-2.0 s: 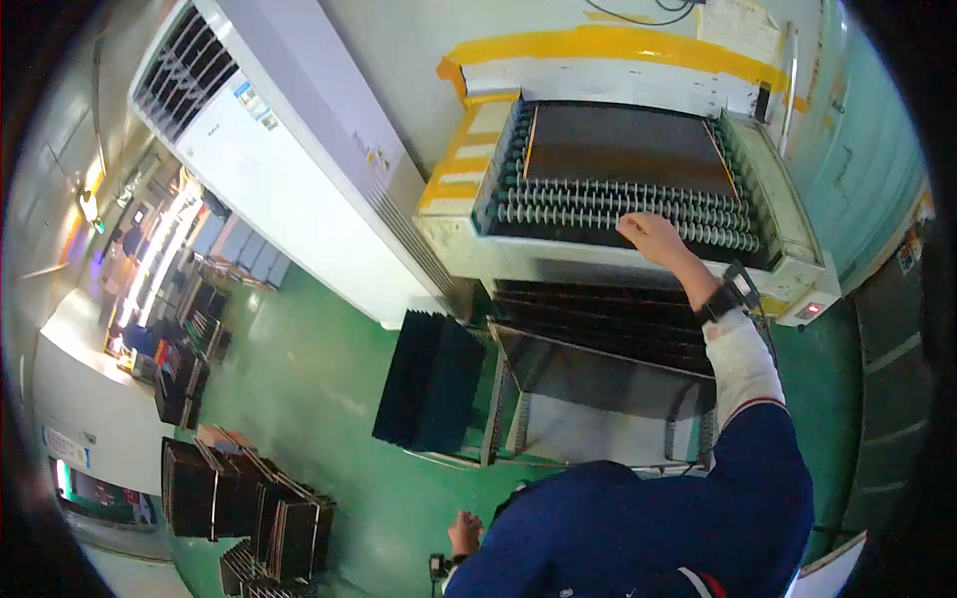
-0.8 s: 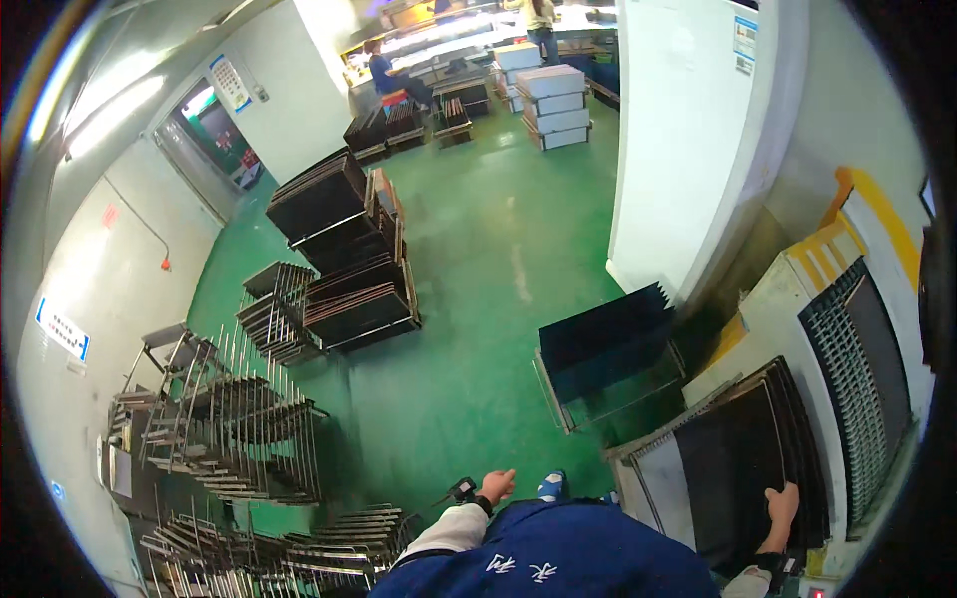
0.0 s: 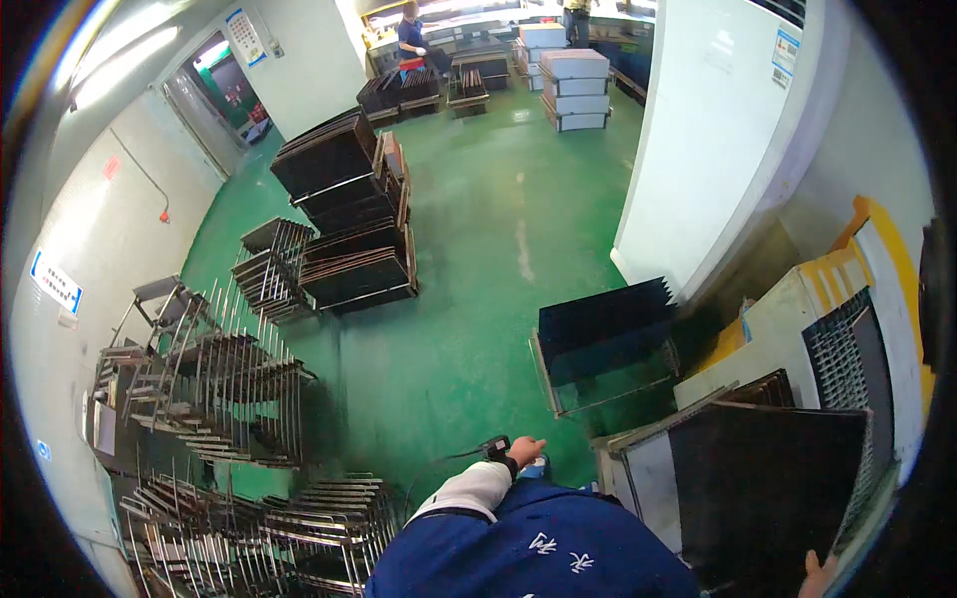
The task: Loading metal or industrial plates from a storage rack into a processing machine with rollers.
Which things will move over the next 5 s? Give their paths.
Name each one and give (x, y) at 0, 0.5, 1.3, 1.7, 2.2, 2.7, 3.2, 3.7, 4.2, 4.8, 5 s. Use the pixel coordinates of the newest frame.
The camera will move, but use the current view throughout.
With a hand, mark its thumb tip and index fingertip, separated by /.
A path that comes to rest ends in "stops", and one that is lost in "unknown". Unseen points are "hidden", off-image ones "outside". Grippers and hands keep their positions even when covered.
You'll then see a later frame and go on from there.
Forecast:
glossy black copper-edged plate: (767, 493) (842, 444) (831, 453) (828, 460) (844, 447) (851, 434) (856, 422) (860, 424) (863, 400) stops
left hand: (544, 440)/(537, 453) (561, 439)/(552, 451) (558, 440)/(549, 453) (561, 440)/(553, 453) (542, 448)/(537, 452) (540, 439)/(536, 447) (538, 445)/(534, 452) (539, 448)/(536, 455) (539, 449)/(536, 455) (533, 449)/(530, 459) (528, 452)/(525, 465)
right hand: (817, 552)/(828, 547) (817, 559)/(819, 553) (805, 530)/(806, 523) (811, 518)/(808, 511) (806, 511)/(805, 509) (822, 480)/(821, 480) (825, 470)/(819, 462) (826, 473)/(817, 471) (775, 482)/(779, 476) (758, 492)/(771, 482) (759, 492)/(774, 481)

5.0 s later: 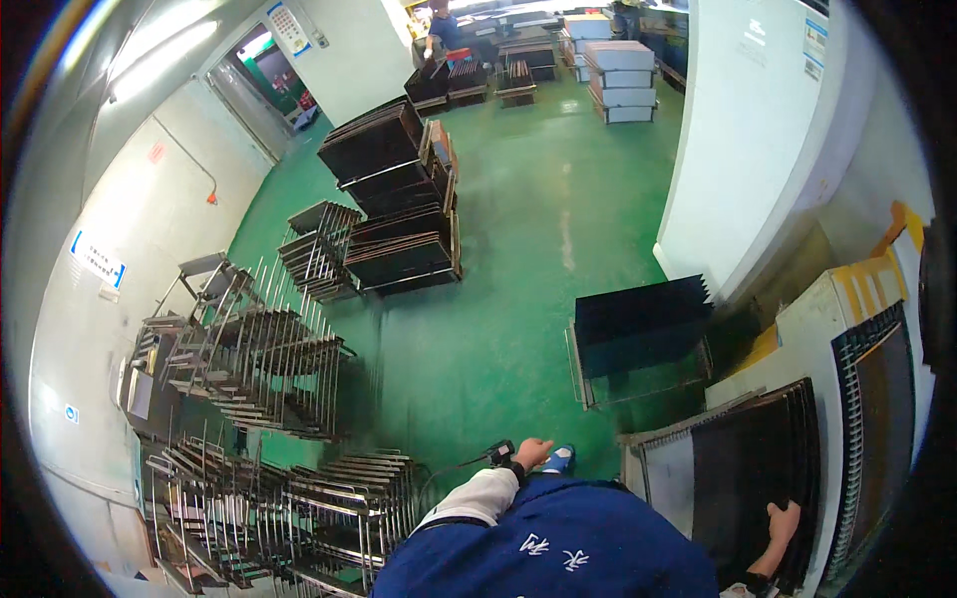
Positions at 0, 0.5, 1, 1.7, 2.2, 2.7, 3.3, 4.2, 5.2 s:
glossy black copper-edged plate: (742, 493) (739, 492) (741, 496) (817, 489) (810, 382) (779, 362) (783, 367) (760, 360) (751, 342)
left hand: (551, 441)/(547, 454) (546, 448)/(540, 461) (551, 446)/(545, 457) (607, 434)/(603, 436) (629, 384)/(643, 377) (592, 380)/(605, 378) (594, 380)/(604, 379) (580, 386)/(592, 382) (557, 379)/(566, 381)

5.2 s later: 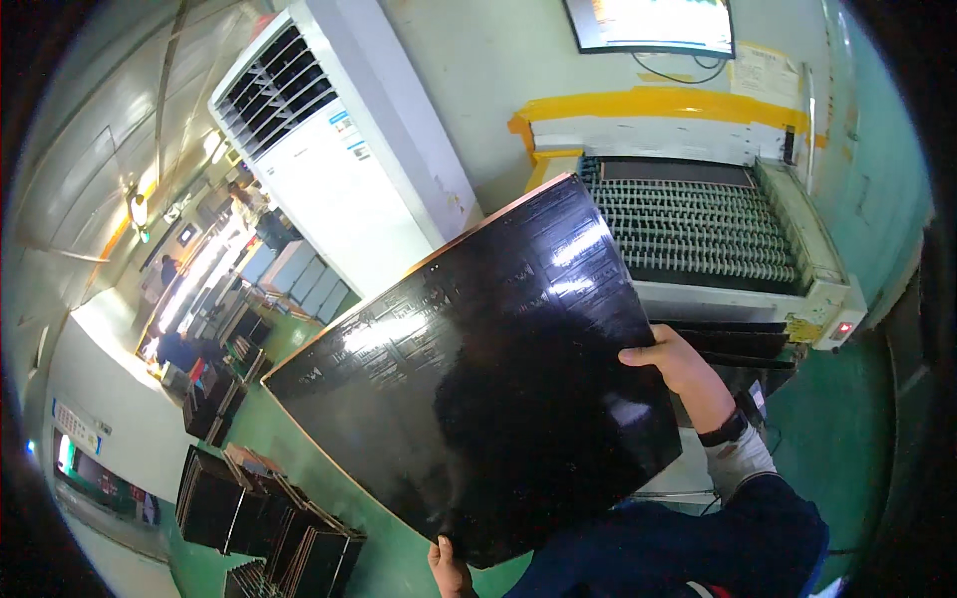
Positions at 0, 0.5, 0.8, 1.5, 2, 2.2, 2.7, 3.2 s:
glossy black copper-edged plate: (486, 381) (628, 290) (682, 246) (693, 232) (689, 220) stops
left hand: (441, 539)/(451, 531) (439, 491)/(443, 485) (474, 499)/(477, 492) (492, 508)/(499, 504) (508, 497)/(515, 494) (509, 503)/(516, 501) (512, 501)/(520, 499) (527, 500)/(536, 498)
right hand: (624, 359)/(612, 341) (744, 314)/(739, 307) (758, 293)/(747, 286) (713, 273)/(709, 278) (710, 261)/(706, 267) (708, 262)/(704, 268) (689, 312)/(686, 320) (690, 379)/(694, 369)

